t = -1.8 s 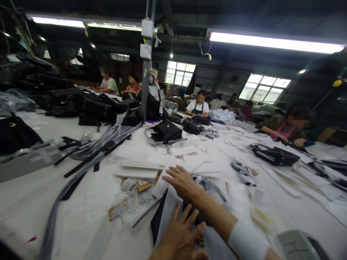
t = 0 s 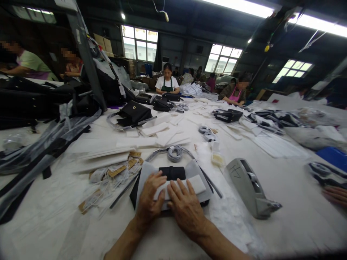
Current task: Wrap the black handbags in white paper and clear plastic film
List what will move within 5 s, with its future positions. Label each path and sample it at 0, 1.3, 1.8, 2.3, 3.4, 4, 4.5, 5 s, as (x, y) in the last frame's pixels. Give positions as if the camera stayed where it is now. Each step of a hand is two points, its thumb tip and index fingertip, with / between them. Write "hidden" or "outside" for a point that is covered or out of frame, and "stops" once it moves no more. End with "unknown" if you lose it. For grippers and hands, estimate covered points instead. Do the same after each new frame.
black handbag: (171, 189) (171, 189) (171, 189) (171, 189) (172, 190) (170, 189) (171, 184) (171, 172)
white foam pad: (180, 188) (172, 185) stops
white foam insert: hidden hidden hidden (256, 247) hidden hidden hidden (177, 176)

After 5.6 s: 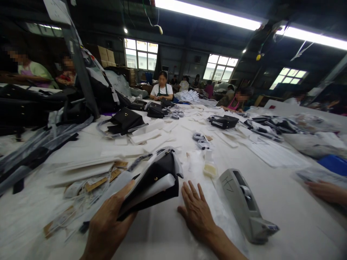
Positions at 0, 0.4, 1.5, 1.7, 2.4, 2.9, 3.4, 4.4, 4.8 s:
black handbag: (150, 184) (152, 188) (152, 206) stops
translucent white wrapping strip: (194, 184) (170, 220) (174, 169) (177, 172) (172, 177) (178, 195) (178, 208) (174, 217) (170, 219)
left hand: (132, 203)/(131, 185) (135, 204)/(138, 187) (153, 222)/(164, 208) (149, 225)/(160, 211) (158, 223)/(166, 211) (161, 226)/(167, 211) (164, 227)/(174, 212) (170, 236)/(175, 215) (172, 228)/(177, 217)
right hand: (179, 206)/(179, 188) (156, 238)/(161, 206) (167, 169)/(171, 171) (170, 172)/(175, 172) (168, 175)/(168, 177) (176, 208)/(172, 214) (177, 235)/(174, 241) (175, 232)/(168, 236) (167, 204)/(163, 208)

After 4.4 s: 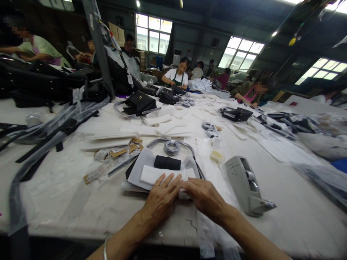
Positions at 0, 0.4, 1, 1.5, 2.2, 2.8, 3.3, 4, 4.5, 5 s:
translucent white wrapping strip: (186, 182) (184, 182) (187, 174) (190, 180) (187, 175) (190, 173) (188, 177) stops
piece of clear tape: hidden hidden hidden hidden hidden hidden hidden (273, 213) (194, 180) (183, 174)
left hand: (179, 197)/(184, 183) (181, 192)/(186, 185) (180, 190)/(187, 183) (184, 190)/(186, 185) (183, 182)/(185, 183) (187, 193)/(188, 184) (182, 190)/(188, 185) (180, 189)/(187, 185) (186, 194)/(187, 186) (187, 195)/(186, 186)
right hand: (186, 192)/(180, 195) (181, 171)/(176, 175) (190, 180)/(186, 180) (197, 194)/(188, 192) (187, 181)/(188, 184) (187, 175)/(190, 178) (268, 180)/(267, 183) (278, 213)/(285, 226) (199, 186)/(199, 187) (184, 178)/(179, 170)

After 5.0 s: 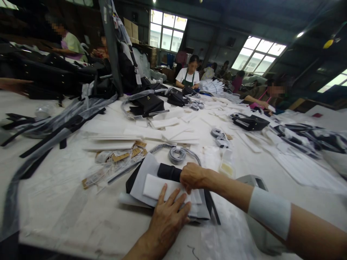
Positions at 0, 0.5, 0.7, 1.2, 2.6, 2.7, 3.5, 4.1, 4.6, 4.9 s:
black handbag: (167, 189) (167, 189) (167, 189) (167, 189) (167, 189) (167, 189) (169, 163) (173, 162) (177, 190) (183, 190)
translucent white wrapping strip: (194, 196) (194, 196) (194, 196) (194, 196) (194, 196) (194, 196) (187, 163) (190, 161) hidden hidden
translucent white wrapping strip: hidden hidden hidden hidden hidden hidden hidden (178, 184) (178, 169) (178, 163)
left hand: (190, 216)/(190, 205) (191, 216)/(191, 205) (190, 216)/(191, 205) (175, 213)/(181, 197) (138, 200)/(153, 194) (138, 198)/(154, 192) (138, 176)/(141, 164) (142, 178)/(146, 167) (160, 204)/(168, 198) (172, 208)/(177, 201)
right hand: (189, 193)/(184, 183) (189, 182)/(185, 165) (188, 176)/(186, 170) (172, 209)/(172, 187) (144, 209)/(152, 185) (143, 206)/(152, 183) (204, 200)/(203, 192) (157, 200)/(169, 181) (183, 178)/(180, 182) (178, 162)/(180, 164)

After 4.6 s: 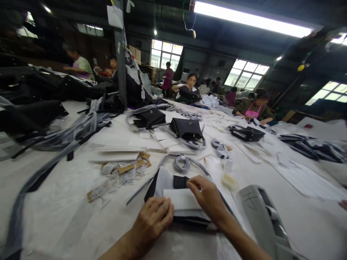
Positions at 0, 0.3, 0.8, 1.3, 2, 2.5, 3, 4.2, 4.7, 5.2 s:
black handbag: (183, 200) (191, 202) stops
translucent white wrapping strip: (182, 180) (181, 174) (177, 171) (179, 168) (183, 162) (172, 170) (174, 171) (179, 205) (178, 231) (173, 239)
left hand: (168, 214)/(175, 208) (179, 218)/(183, 211) (177, 219)/(182, 214) (177, 216)/(181, 212) (176, 218)/(181, 212) (176, 219)/(182, 212) (176, 217)/(182, 212) (172, 215)/(181, 208) (174, 217)/(182, 214) (174, 215)/(180, 211)
right hand: (188, 188)/(185, 192) (182, 173)/(183, 175) (175, 171)/(177, 172) unknown

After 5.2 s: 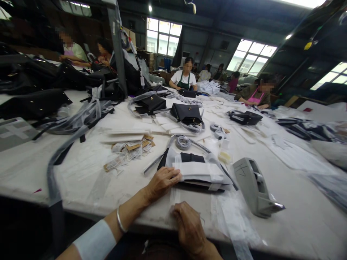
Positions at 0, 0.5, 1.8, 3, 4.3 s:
translucent white wrapping strip: (176, 194) (180, 174) (178, 180) (175, 171) (172, 164)
left hand: (176, 179)/(181, 177) (175, 185)/(180, 180) (172, 179)/(180, 177) (172, 171)/(175, 174) (180, 181)/(184, 173)
right hand: (179, 212)/(174, 216) (183, 174)/(183, 180) (182, 208)/(180, 170) (176, 164)/(176, 166) (283, 190)/(283, 197)

